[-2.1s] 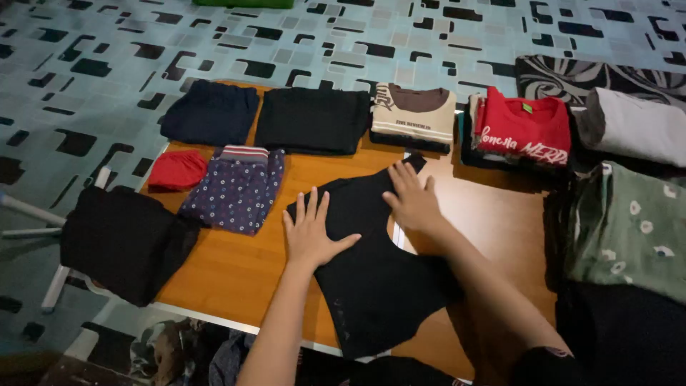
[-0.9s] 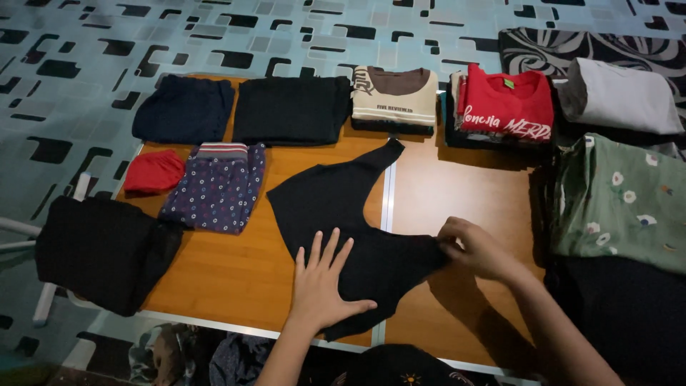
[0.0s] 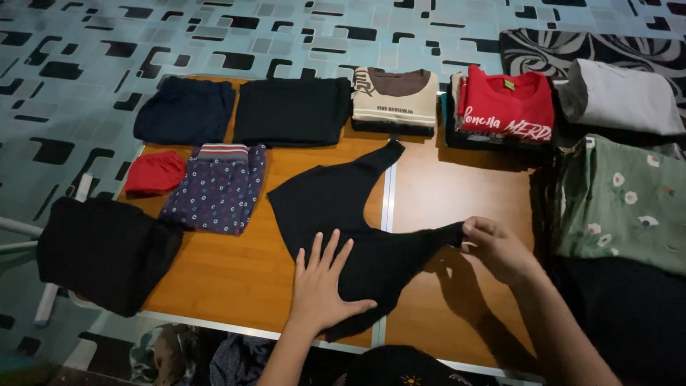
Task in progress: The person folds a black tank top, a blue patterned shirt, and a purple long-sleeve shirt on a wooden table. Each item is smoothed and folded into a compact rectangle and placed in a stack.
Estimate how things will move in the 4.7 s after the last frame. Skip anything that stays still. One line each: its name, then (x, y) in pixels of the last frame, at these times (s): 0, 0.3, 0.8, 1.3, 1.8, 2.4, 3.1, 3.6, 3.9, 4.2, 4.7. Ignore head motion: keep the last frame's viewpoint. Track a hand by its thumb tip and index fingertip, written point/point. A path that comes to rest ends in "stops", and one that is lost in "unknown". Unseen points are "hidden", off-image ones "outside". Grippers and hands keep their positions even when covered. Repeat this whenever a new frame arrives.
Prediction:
black tank top: (356, 244) (355, 246) (356, 246) (355, 245) (354, 247) (352, 245) (352, 246) (348, 243) (348, 258) (346, 244) (340, 240)
left hand: (377, 303)/(352, 239) (376, 302)/(352, 239) (376, 302)/(351, 240) (376, 306)/(351, 240) (373, 294)/(343, 237) (378, 307)/(340, 237) (373, 302)/(340, 243) (357, 324)/(353, 319) (337, 320)/(336, 317) (291, 240)/(296, 241) (288, 241)/(285, 244)
right hand: (462, 225)/(466, 236) (454, 233)/(456, 227) (471, 239)/(469, 232) (455, 228)/(468, 241) (394, 250)/(398, 253) (416, 242)/(428, 206) (421, 252)/(421, 216) (397, 319)/(365, 270) (468, 252)/(440, 254) (412, 187)/(414, 183) (389, 173)/(396, 174)

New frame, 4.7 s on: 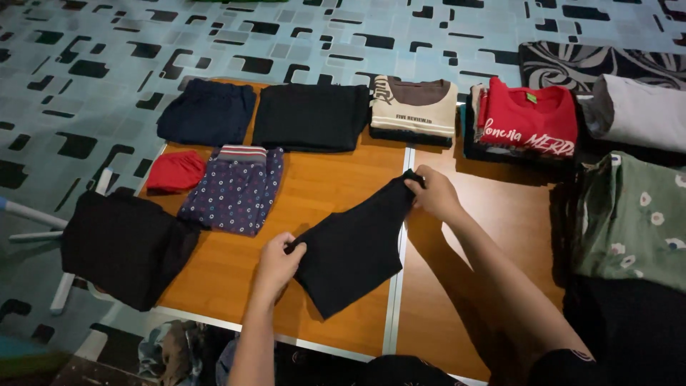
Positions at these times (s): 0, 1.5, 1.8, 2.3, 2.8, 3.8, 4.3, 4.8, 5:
left hand: (302, 245)/(300, 248) (364, 278)/(322, 229) (355, 260)/(328, 233) (342, 218)/(342, 215) (345, 220)/(343, 213) (340, 228)/(334, 208) (354, 286)/(319, 235) (361, 297)/(318, 233) (361, 297)/(317, 233)
right hand: (406, 182)/(413, 183) (371, 210)/(385, 179) (355, 247)/(361, 206) (343, 269)/(355, 227) (342, 270)/(354, 229) (342, 272)/(352, 231) (336, 272)/(332, 235) (328, 278)/(326, 233) (361, 224)/(369, 189)

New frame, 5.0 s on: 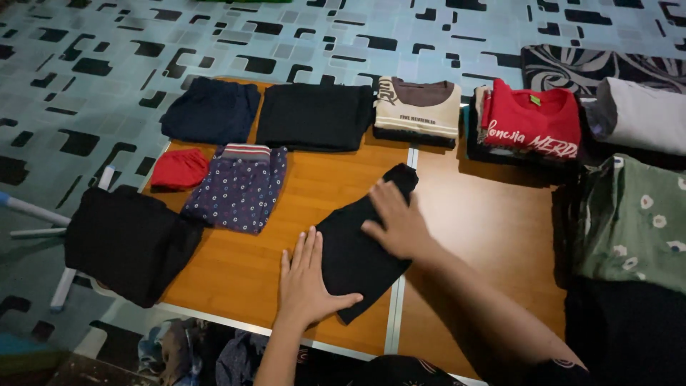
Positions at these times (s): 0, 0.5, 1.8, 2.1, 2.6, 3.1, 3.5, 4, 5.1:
black tank top: (359, 247) (361, 236) (354, 244) (352, 246) (355, 238) (356, 242) (354, 240) (360, 245) (389, 168)
left hand: (361, 296)/(318, 232) (360, 294)/(321, 235) (370, 292)/(318, 234) (370, 293)/(319, 235) (380, 245)/(362, 215) (328, 266)/(311, 238) (329, 267)/(313, 239) (328, 256)/(310, 253) (357, 184)/(352, 174)
right hand: (362, 223)/(370, 188) (332, 288)/(328, 241) (357, 230)/(359, 191) (345, 252)/(344, 214) (371, 206)/(372, 178) (366, 204)/(373, 176) (333, 263)/(331, 224) (390, 195)/(388, 169) (425, 183)/(442, 178)

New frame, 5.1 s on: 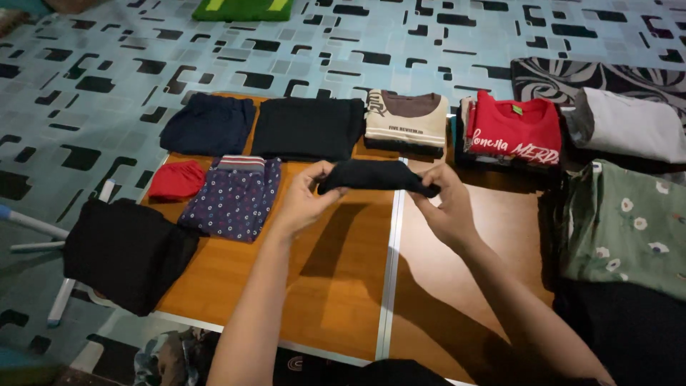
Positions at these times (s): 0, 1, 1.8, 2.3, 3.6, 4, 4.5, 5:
black tank top: (375, 176) (371, 242) (368, 243) (365, 250) (373, 249) (387, 251) (585, 215) (671, 238)
left hand: (345, 192)/(340, 182) (358, 261)/(338, 241) (353, 262)/(348, 239) (352, 262)/(347, 236) (346, 252)/(320, 235) (355, 253)/(339, 236) (512, 228)/(500, 183) (589, 229)/(590, 198)
right hand: (410, 190)/(426, 185) (389, 280)/(396, 258) (336, 280)/(348, 231) (344, 234)/(340, 211) (406, 245)/(420, 230) (401, 261)/(413, 259) (581, 245)/(596, 212) outside

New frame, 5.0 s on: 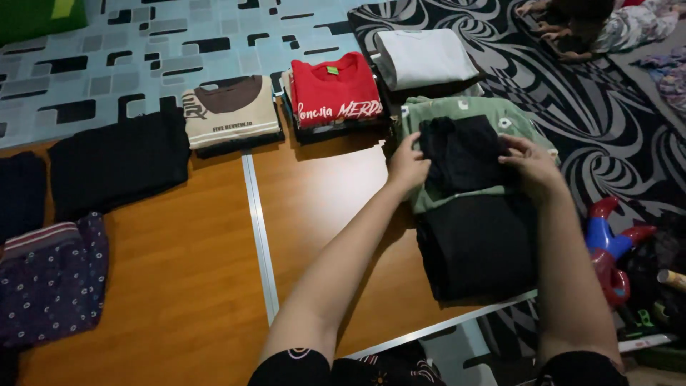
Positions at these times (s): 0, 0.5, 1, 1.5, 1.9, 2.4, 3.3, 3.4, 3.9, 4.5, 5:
black tank top: (466, 154) (457, 161) (397, 190) stops
blue patterned shorts with mustard waistband: outside outside outside outside outside hidden (190, 190) (202, 186) (193, 233) (84, 376) (168, 333)
left hand: (426, 161)/(420, 133) (397, 179)/(388, 148) outside outside outside outside outside outside outside (157, 346)/(167, 324) (195, 309)/(168, 284)
right hand: (499, 163)/(498, 135) (450, 153)/(459, 124) (223, 265)/(210, 229) (164, 316)/(149, 278) (149, 349)/(129, 310) (139, 383)/(114, 342) (298, 147)/(270, 120) (333, 132)/(322, 110) (287, 87)/(286, 86) (305, 218)/(304, 210) (254, 190)/(257, 177)

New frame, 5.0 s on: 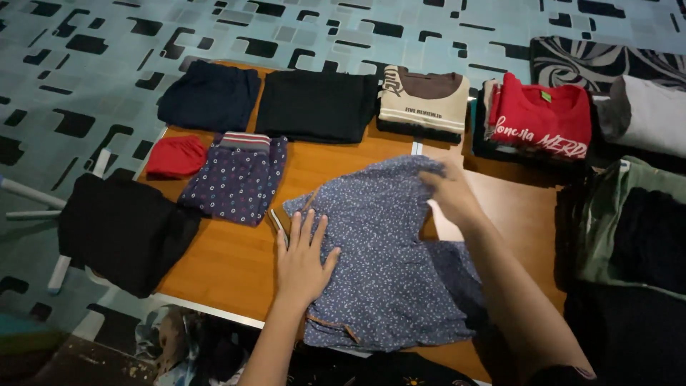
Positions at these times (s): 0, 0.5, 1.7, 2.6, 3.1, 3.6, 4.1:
left hand: (337, 249)/(325, 219) (334, 235)/(325, 201) (343, 237)/(320, 207) (368, 219)/(355, 187) (370, 227)/(341, 183) (372, 232)/(336, 185) (371, 234)/(335, 186)
right hand: (421, 175)/(429, 166) (339, 219)/(332, 201) (412, 162)/(410, 143) (436, 160)/(445, 159) (395, 184)/(395, 164) (411, 170)/(419, 147) (354, 194)/(356, 165)

